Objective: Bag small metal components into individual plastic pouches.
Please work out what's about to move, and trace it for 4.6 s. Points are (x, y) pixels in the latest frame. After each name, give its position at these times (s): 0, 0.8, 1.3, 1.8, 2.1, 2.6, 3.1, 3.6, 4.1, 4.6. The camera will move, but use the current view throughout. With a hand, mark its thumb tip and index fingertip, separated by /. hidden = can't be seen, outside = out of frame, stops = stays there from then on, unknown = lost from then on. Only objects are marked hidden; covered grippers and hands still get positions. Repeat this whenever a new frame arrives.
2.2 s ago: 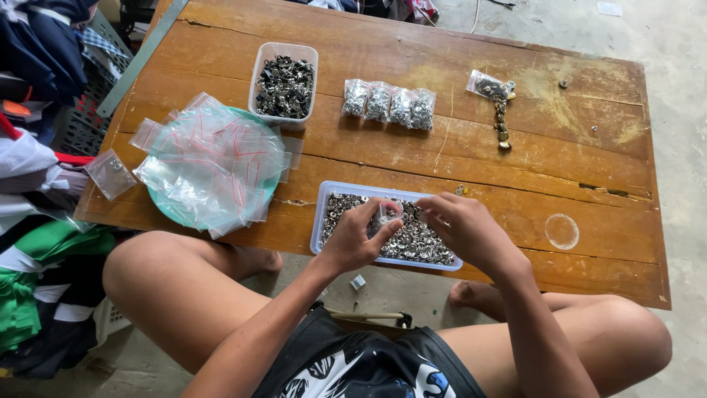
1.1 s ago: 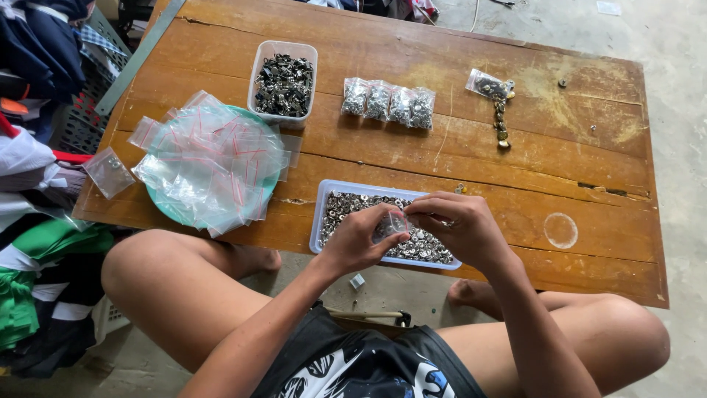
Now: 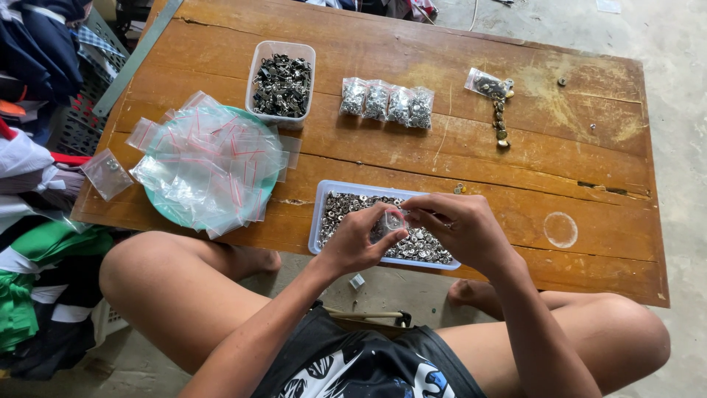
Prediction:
clear zip pouch of silver metal parts: (390, 222) (376, 206) (387, 220) (385, 223) (389, 219) (380, 208) (374, 211) (388, 221) (389, 224) (382, 216)
left hand: (407, 236)/(402, 220) (399, 218)/(389, 197) (408, 232)/(403, 215) (408, 233)/(402, 216) (406, 231)/(403, 217) (395, 220)/(388, 201) (396, 215)/(393, 207) (403, 228)/(399, 213) (406, 232)/(401, 212) (398, 226)/(393, 214)
right hand: (417, 217)/(403, 208) (408, 224)/(401, 222) (413, 217)/(399, 206) (410, 216)/(397, 208) (416, 212)/(405, 203) (427, 226)/(419, 220) (406, 229)/(399, 226) (421, 215)/(408, 204) (412, 217)/(398, 209) (428, 230)/(415, 229)

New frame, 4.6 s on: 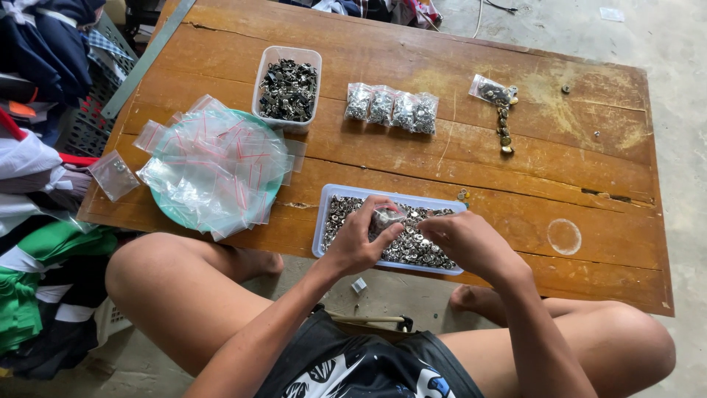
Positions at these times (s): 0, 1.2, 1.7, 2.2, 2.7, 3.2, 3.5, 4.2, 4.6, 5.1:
clear zip pouch of silver metal parts: (386, 219) (393, 245) (399, 245) (396, 247) (398, 251) (399, 252) (398, 250) (395, 249) (403, 249) (397, 240)
left hand: (402, 229)/(397, 217) (403, 229)/(409, 237) (403, 225)/(416, 220) (402, 226)/(407, 225) (403, 227)/(412, 230) (400, 229)/(408, 236) (402, 229)/(406, 233) (401, 224)/(401, 223) (406, 230)/(407, 230) (400, 219)/(404, 217)
right hand: (431, 234)/(419, 233) (415, 235)/(411, 238) (413, 228)/(408, 227) (414, 227)/(411, 230) (409, 228)/(408, 231) (411, 228)/(411, 232) (411, 228)/(410, 232) (409, 226)/(407, 226) (413, 226)/(410, 221) (411, 225)/(406, 217)

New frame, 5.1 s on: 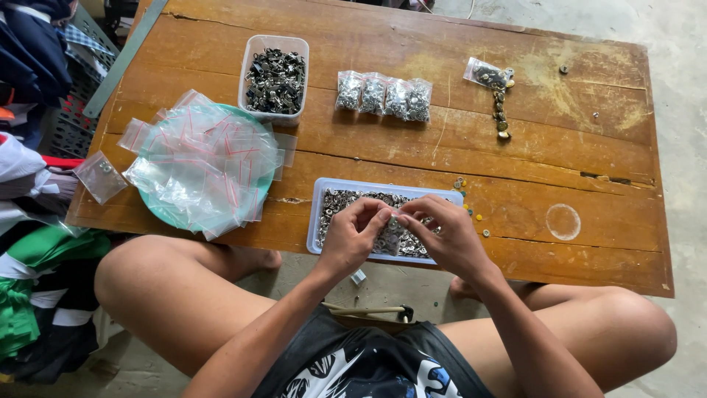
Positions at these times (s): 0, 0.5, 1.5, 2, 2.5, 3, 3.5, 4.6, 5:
clear zip pouch of silver metal parts: (389, 232) (392, 224) (390, 221) (386, 223) (394, 220) (429, 198) (394, 240) (388, 243) (388, 247)
left hand: (391, 211)/(395, 209) (394, 214)/(403, 201) (400, 232)/(406, 201) (402, 234)/(408, 206) (404, 236)/(407, 201) (400, 232)/(398, 202) (400, 244)/(396, 241) (391, 223)/(396, 234) (391, 225)/(393, 238)
right hand: (403, 217)/(397, 209) (406, 218)/(400, 216) (409, 221)/(409, 217) (407, 220)/(406, 216) (415, 215)/(412, 212) (447, 192)/(438, 188) (416, 230)/(406, 229) (400, 229)/(396, 227) (396, 229)/(395, 227)

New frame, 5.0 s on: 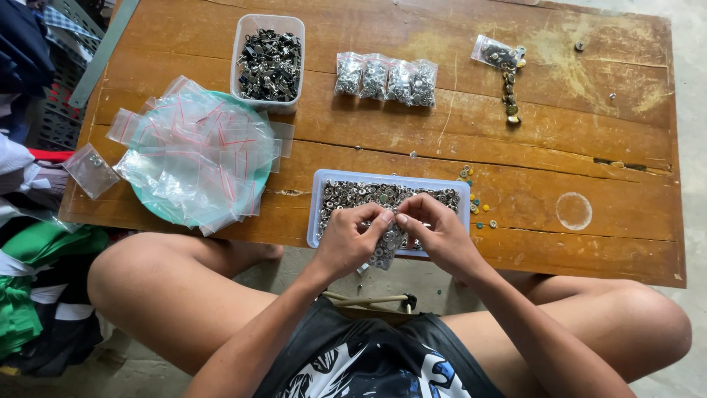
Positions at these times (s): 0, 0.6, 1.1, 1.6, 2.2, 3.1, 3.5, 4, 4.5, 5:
clear zip pouch of silver metal parts: (386, 241) (388, 233) (420, 165) (462, 85) (430, 109) stops
left hand: (391, 213)/(393, 227) (391, 211)/(398, 221) (390, 208)/(387, 180) (389, 219)/(398, 204) (391, 220)/(399, 207) (364, 224)/(372, 210) (259, 207)/(260, 192) (171, 180)/(152, 163) (167, 171)/(164, 162) (247, 173)/(244, 175)
right hand: (396, 218)/(395, 214) (410, 205)/(405, 198) (441, 165)/(436, 159) (467, 74)/(467, 70) (478, 62)/(479, 45) (419, 163)/(419, 160) (410, 236)/(409, 233) (397, 233)/(397, 231) (398, 238)/(395, 236) (393, 244)/(385, 242)

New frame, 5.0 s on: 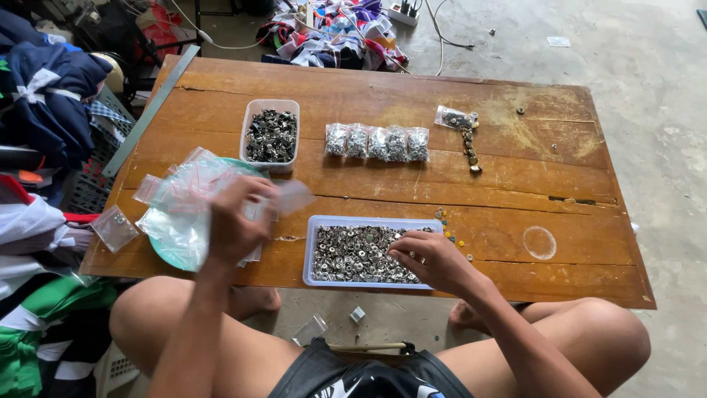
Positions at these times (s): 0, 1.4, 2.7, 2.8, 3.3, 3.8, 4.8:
small clear zip pouch: (287, 199) (390, 235) (398, 256) (398, 258) (386, 238) (378, 252) (358, 234)
left hand: (274, 195)/(272, 197) (386, 259)/(383, 255) (375, 254)/(388, 233) (375, 254)/(387, 227) (365, 234)/(368, 231) (393, 271)/(388, 227) (376, 250)/(372, 213)
right hand: (395, 255)/(388, 254) (390, 251)/(385, 252) (404, 251)/(397, 251) (405, 253)/(397, 247) (408, 246)/(404, 241) (393, 252)/(392, 251) (378, 250)/(371, 245)

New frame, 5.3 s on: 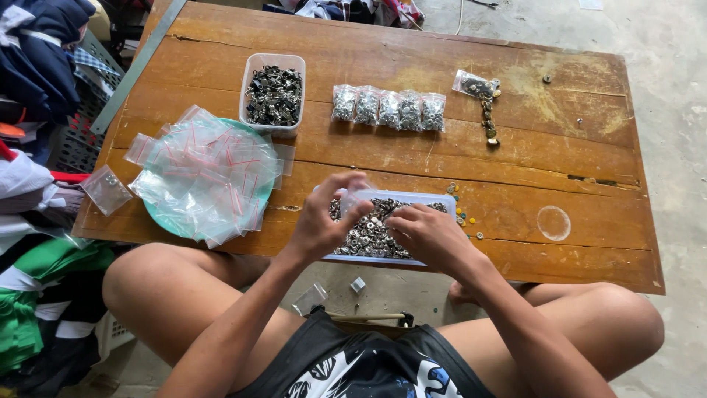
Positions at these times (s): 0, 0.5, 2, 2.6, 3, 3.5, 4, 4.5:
small clear zip pouch: (356, 201) (337, 180) (373, 217) (381, 224) (375, 214) (362, 210) (362, 212) (370, 214)
left hand: (373, 210)/(365, 177) (350, 187)/(343, 162) (390, 235)/(389, 197) (394, 239)/(396, 203) (392, 225)/(386, 198) (385, 219)/(375, 189) (381, 221)/(372, 190) (387, 226)/(381, 194)
right hand: (392, 233)/(387, 228) (326, 238)/(329, 225) (414, 222)/(406, 221) (406, 217)/(398, 207) (414, 208)/(404, 199) (398, 221)/(395, 220) (455, 191)/(449, 183) (480, 193)/(475, 184)

